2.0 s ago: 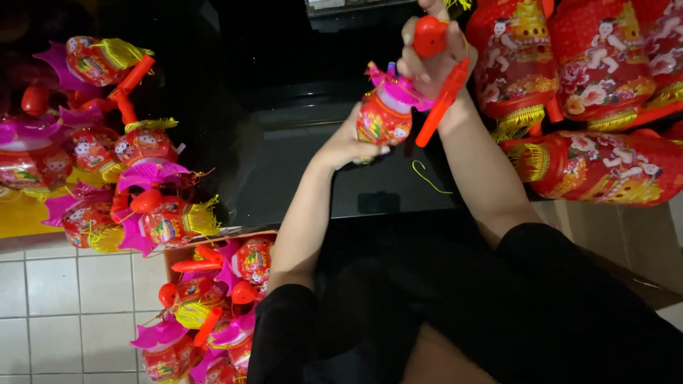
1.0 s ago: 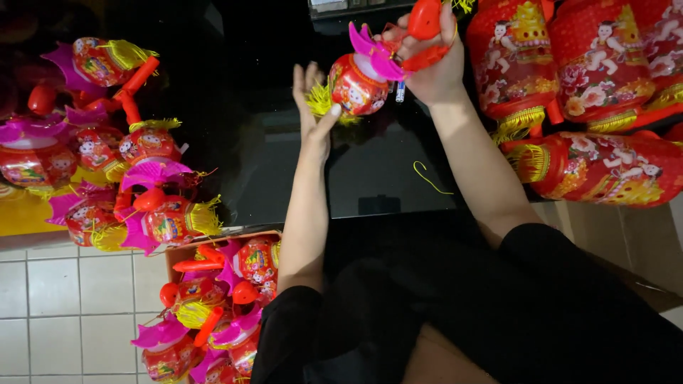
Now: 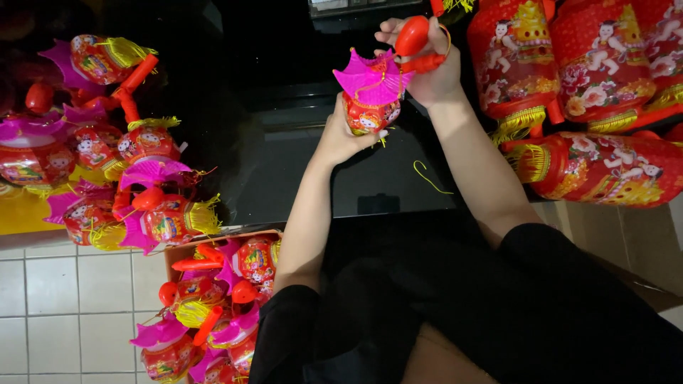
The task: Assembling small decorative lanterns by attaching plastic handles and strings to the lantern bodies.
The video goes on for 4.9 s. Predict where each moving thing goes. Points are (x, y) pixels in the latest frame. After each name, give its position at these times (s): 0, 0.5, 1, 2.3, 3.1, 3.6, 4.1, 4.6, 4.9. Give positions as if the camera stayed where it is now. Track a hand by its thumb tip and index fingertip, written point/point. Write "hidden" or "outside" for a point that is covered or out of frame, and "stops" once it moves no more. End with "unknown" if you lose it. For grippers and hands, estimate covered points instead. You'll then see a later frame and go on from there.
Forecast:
red plastic handle tube: (423, 64) (427, 63) (427, 63) (428, 63) (419, 62) (418, 65) (418, 65) (417, 67) (410, 78)
left hand: (383, 136)/(361, 97) (387, 140)/(366, 96) (386, 138)/(374, 114) (389, 142)/(368, 92) (384, 139)/(356, 80) (378, 131)/(365, 91) (374, 126)/(361, 84) (371, 128)/(346, 71) (384, 141)/(345, 71)
right hand: (434, 21)/(394, 30) (437, 17)/(402, 33) (439, 16)/(403, 30) (442, 15)/(402, 30) (429, 15)/(395, 28) (422, 15)/(385, 39) (415, 16)/(384, 41) (415, 16)/(385, 43) (397, 35)/(394, 50)

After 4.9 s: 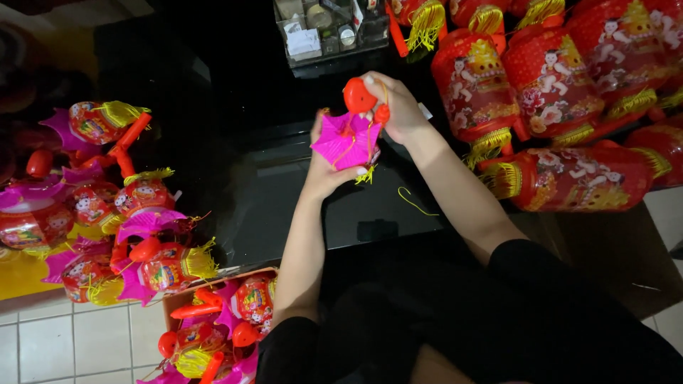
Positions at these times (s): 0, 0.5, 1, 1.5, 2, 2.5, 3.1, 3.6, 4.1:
small red lantern with pink roof and yellow tassel: (346, 144) (341, 155) (329, 155) (347, 161) (343, 164) (320, 140) (316, 138) (315, 137) (338, 140)
red plastic handle tube: (382, 114) (384, 136) (392, 150) (398, 128) (389, 108) (397, 113) (386, 125) (388, 123) (384, 128)
left hand: (365, 172)/(323, 112) (353, 171)/(285, 116) (351, 164)/(322, 119) (356, 161)/(334, 128) (337, 194)/(345, 166) (319, 148)/(317, 138) (326, 139)/(305, 123) (321, 139)/(286, 121) (356, 169)/(337, 132)
right hand: (365, 79)/(364, 91) (355, 108)/(347, 104) (371, 103)/(360, 102) (396, 112)/(388, 93) (393, 98)/(372, 74) (397, 93)/(382, 101) (385, 120)/(374, 118) (386, 117)/(376, 120) (362, 155)/(365, 112)

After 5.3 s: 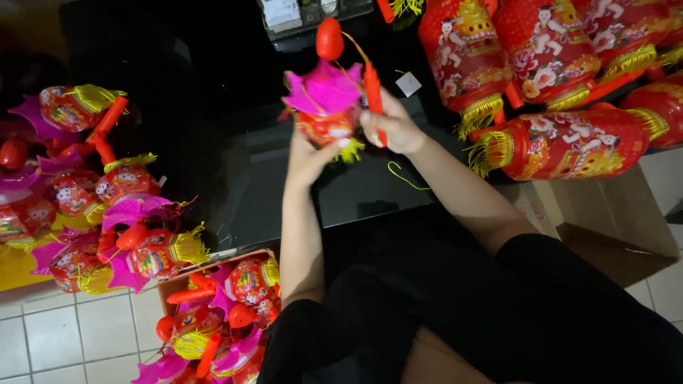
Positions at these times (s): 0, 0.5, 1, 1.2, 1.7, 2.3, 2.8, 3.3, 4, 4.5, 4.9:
small red lantern with pink roof and yellow tassel: (326, 109) (270, 140) (261, 127) (261, 127) (261, 127) (250, 133) (245, 138) (239, 147) stops
red plastic handle tube: (375, 103) (361, 107) (363, 108) (366, 111) (362, 115) (346, 98) (352, 92) (349, 90) (348, 94) (350, 95) (350, 86)
left hand: (350, 141)/(324, 105) (295, 155)/(256, 150) (358, 129)/(351, 126) (356, 93)/(348, 77) (345, 93)/(347, 80) (324, 87)/(325, 77) (317, 86)/(318, 77) (312, 84)/(314, 78) (314, 83)/(315, 79) (315, 84)/(317, 80) (299, 84)/(306, 81)
right hand: (358, 112)/(351, 85) (359, 104)/(348, 99) (357, 101)/(348, 97) (362, 102)/(352, 103) (355, 104)/(347, 109) (359, 95)/(360, 118) (365, 94)/(364, 105) (360, 99)/(359, 82) (367, 92)/(358, 89) (363, 97)/(358, 96) (363, 93)/(360, 81)

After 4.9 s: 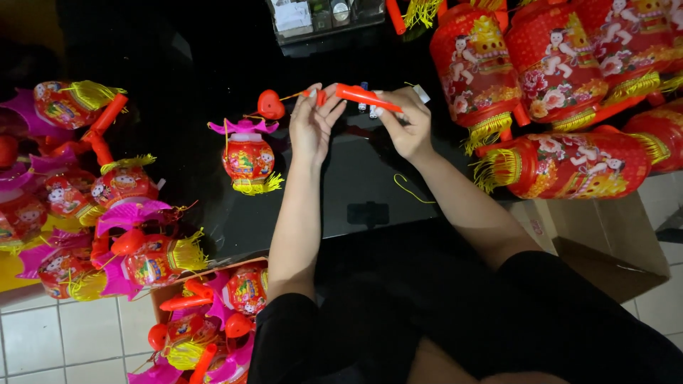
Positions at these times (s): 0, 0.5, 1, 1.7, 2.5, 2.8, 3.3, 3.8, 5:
red plastic handle tube: (367, 98) (353, 107) (299, 110) (328, 120) (331, 122) (337, 126) (342, 129) (342, 127) (350, 126)
blue and white battery: (363, 96) (363, 96) (363, 96) (356, 107) (361, 114) (371, 101) (376, 97) (368, 107) (374, 97)
left hand: (313, 93)/(320, 90) (336, 100)/(321, 96) (286, 92)/(285, 97) (325, 96)/(320, 103) (333, 99)/(325, 106) (344, 105)/(333, 111) (353, 111)/(338, 113) (353, 111)/(336, 112) (358, 117)/(339, 114)
right hand: (379, 106)/(378, 94) (363, 122)/(364, 108) (342, 135)/(341, 96) (360, 117)/(356, 114) (357, 121)/(355, 105) (372, 102)/(386, 86) (379, 97)/(390, 80) (365, 108)/(365, 92) (379, 102)/(373, 85)

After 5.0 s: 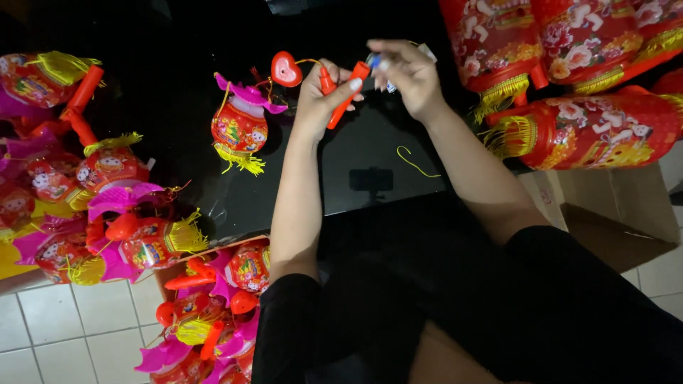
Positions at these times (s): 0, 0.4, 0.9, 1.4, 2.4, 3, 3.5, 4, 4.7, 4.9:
red plastic handle tube: (348, 95) (358, 100) (342, 92) (345, 95) (349, 97) (349, 98) (351, 99) (362, 99) (353, 63) (346, 80)
blue and white battery: (391, 85) (389, 79) (388, 72) (386, 56) (390, 69) (395, 73) (392, 66) (368, 55) (337, 41) (324, 66)
left hand: (357, 84)/(336, 82) (367, 100)/(341, 93) (350, 77)/(332, 81) (354, 81)/(332, 83) (364, 89)/(343, 88) (362, 88)/(340, 88) (364, 92)/(342, 89) (369, 100)/(348, 93) (327, 66)/(322, 67) (294, 60)/(291, 60)
right hand: (380, 66)/(373, 46) (374, 76)/(371, 72) (378, 80)/(385, 55) (383, 59)/(377, 36) (379, 69)/(374, 60) (378, 74)/(375, 67) (382, 64)/(376, 59) (365, 90)/(357, 63) (365, 79)/(357, 57) (359, 90)/(351, 70)

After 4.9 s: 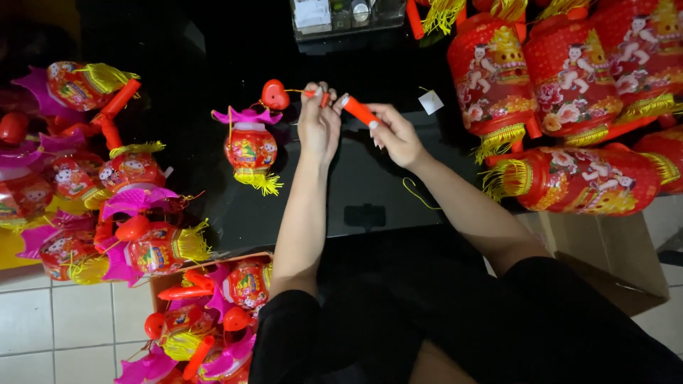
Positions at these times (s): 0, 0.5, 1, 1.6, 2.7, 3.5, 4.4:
small red lantern with pink roof and yellow tassel: (251, 147) (250, 151) (256, 144) (256, 144) (256, 144) (268, 133) (275, 128)
red plastic handle tube: (363, 114) (372, 115) (377, 117) (378, 115) (388, 116) (387, 128) (382, 122)
left hand: (320, 91)/(318, 91) (348, 94)/(344, 83) (357, 98)/(349, 82) (360, 96)/(353, 83) (367, 108)/(363, 86) (369, 112)/(366, 89) (371, 116)/(364, 94)
right hand: (374, 124)/(368, 106) (372, 122)/(371, 103) (375, 121)/(372, 107) (372, 125)/(378, 101) (385, 120)/(382, 107) (390, 114)/(376, 133) (374, 132)/(381, 114)

